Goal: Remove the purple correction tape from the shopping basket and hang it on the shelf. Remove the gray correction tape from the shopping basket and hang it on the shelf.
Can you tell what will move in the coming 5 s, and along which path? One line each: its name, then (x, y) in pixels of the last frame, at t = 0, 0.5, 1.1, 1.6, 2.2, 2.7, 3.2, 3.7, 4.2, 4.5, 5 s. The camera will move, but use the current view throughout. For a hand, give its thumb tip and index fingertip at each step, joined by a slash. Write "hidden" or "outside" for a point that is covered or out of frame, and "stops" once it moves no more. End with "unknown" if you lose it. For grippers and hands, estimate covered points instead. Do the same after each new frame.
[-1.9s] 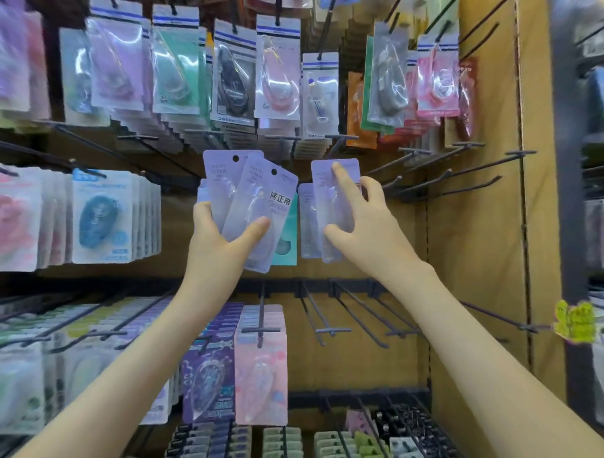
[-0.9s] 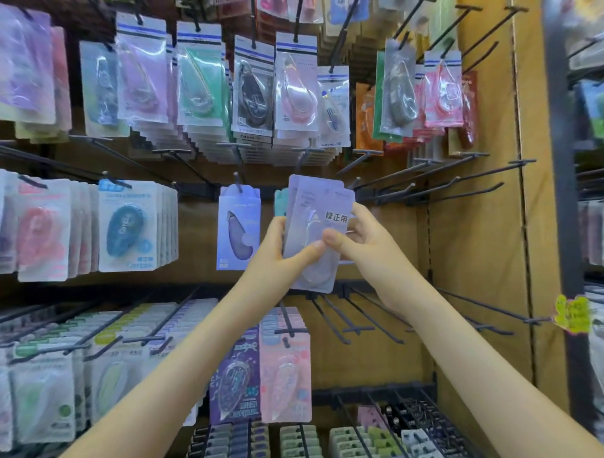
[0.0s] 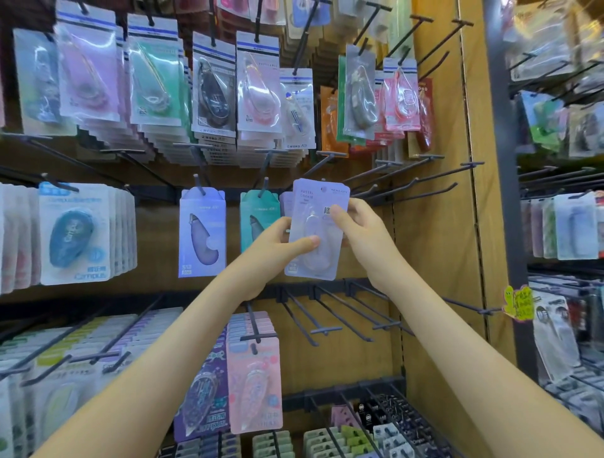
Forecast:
bunch of purple correction tape packs: (317, 229) (319, 221) (322, 222) (312, 227) (307, 220) stops
left hand: (322, 237)/(313, 223) (322, 231)/(316, 214) (326, 227)/(320, 220) (311, 241)/(304, 199) (364, 328)/(349, 293) outside unknown
right hand: (330, 204)/(332, 197) (335, 187)/(334, 182) (335, 186)/(332, 190) (321, 198)/(319, 205) (370, 316)/(372, 275) outside unknown

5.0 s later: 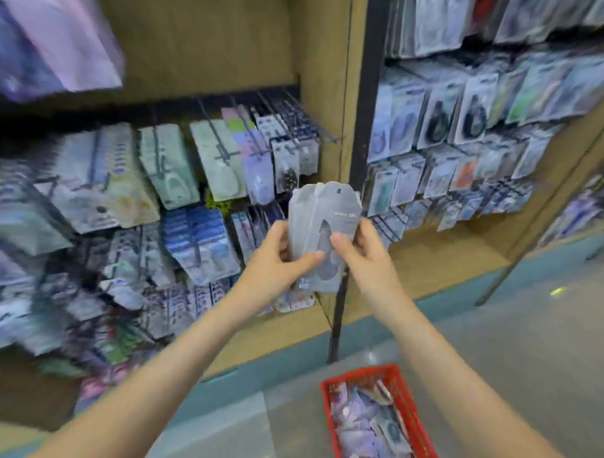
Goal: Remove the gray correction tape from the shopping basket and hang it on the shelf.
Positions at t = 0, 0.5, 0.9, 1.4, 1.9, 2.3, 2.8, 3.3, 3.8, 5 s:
gray correction tape packs: (331, 236) outside outside outside outside outside outside outside outside hidden
gray correction tape packs: (301, 227) outside outside outside hidden hidden outside outside outside outside
left hand: (321, 255)/(307, 238) outside outside unknown
right hand: (330, 237)/(331, 220) outside outside outside outside outside outside outside outside outside

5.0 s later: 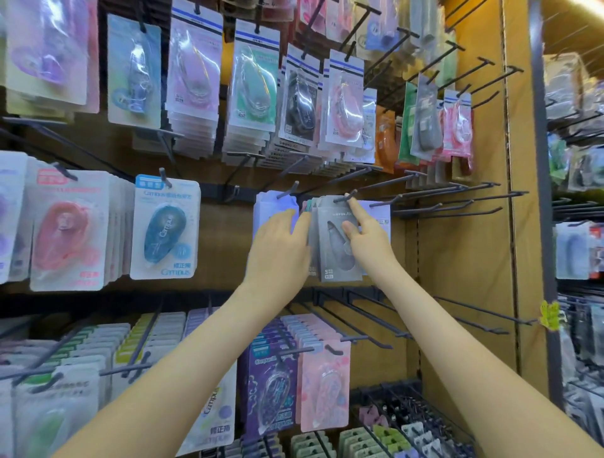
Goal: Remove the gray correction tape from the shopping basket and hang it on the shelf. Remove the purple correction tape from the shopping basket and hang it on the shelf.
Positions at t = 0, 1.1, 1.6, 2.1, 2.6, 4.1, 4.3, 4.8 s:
gray correction tape packs: (338, 238) hidden hidden hidden hidden (376, 234) stops
purple correction tape pack: hidden hidden hidden hidden hidden (458, 369) (406, 297) (405, 236)
purple correction tape pack: hidden hidden outside outside hidden (389, 358) (343, 296) (325, 248)
left hand: (298, 260)/(297, 226) outside unknown
right hand: (347, 219)/(349, 191) outside unknown

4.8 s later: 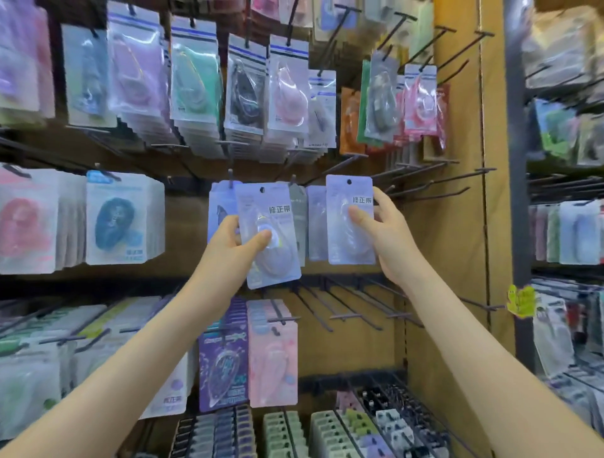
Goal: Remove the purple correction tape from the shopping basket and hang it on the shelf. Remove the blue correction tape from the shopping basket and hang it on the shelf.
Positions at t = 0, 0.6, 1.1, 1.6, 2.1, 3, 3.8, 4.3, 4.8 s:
purple correction tape pack: (351, 220) (341, 224) (329, 223) (315, 222) (315, 222) hidden hidden hidden hidden
purple correction tape pack: (269, 234) (269, 225) (314, 225) (344, 213) (349, 213) (329, 219) hidden hidden hidden
left hand: (268, 224)/(266, 215) (272, 222)/(270, 208) (314, 225)/(312, 208) (308, 225)/(296, 184) (305, 224)/(297, 182) (300, 263)/(299, 221) outside unknown
right hand: (347, 204)/(353, 188) (335, 207)/(344, 182) (318, 211)/(324, 197) (343, 194)/(367, 159) (326, 197)/(346, 164) (314, 240)/(340, 195) outside unknown

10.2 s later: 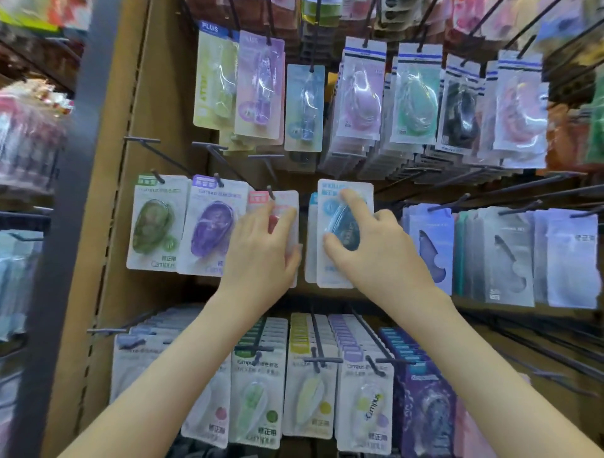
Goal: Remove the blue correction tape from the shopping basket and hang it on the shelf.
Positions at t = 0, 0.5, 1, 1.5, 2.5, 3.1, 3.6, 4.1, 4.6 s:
blue correction tape pack: (343, 232) (336, 237) (366, 229) (342, 236) (341, 240) (341, 240) (337, 238) (354, 238) (348, 240)
left hand: (291, 250)/(286, 213) (316, 257)/(327, 232) (310, 242)/(291, 201) (298, 253)/(293, 206) (497, 374)/(477, 323) (318, 316)/(316, 274) (272, 277)/(278, 226) (263, 273)/(276, 230) (367, 356)/(359, 304)
right hand: (329, 228)/(342, 179) (339, 249)/(360, 192) (342, 255)/(358, 190) (312, 230)/(347, 185) (544, 376)/(541, 292) (400, 298)/(408, 245) (321, 243)/(360, 203) (346, 236)/(356, 196) (385, 331)/(391, 272)

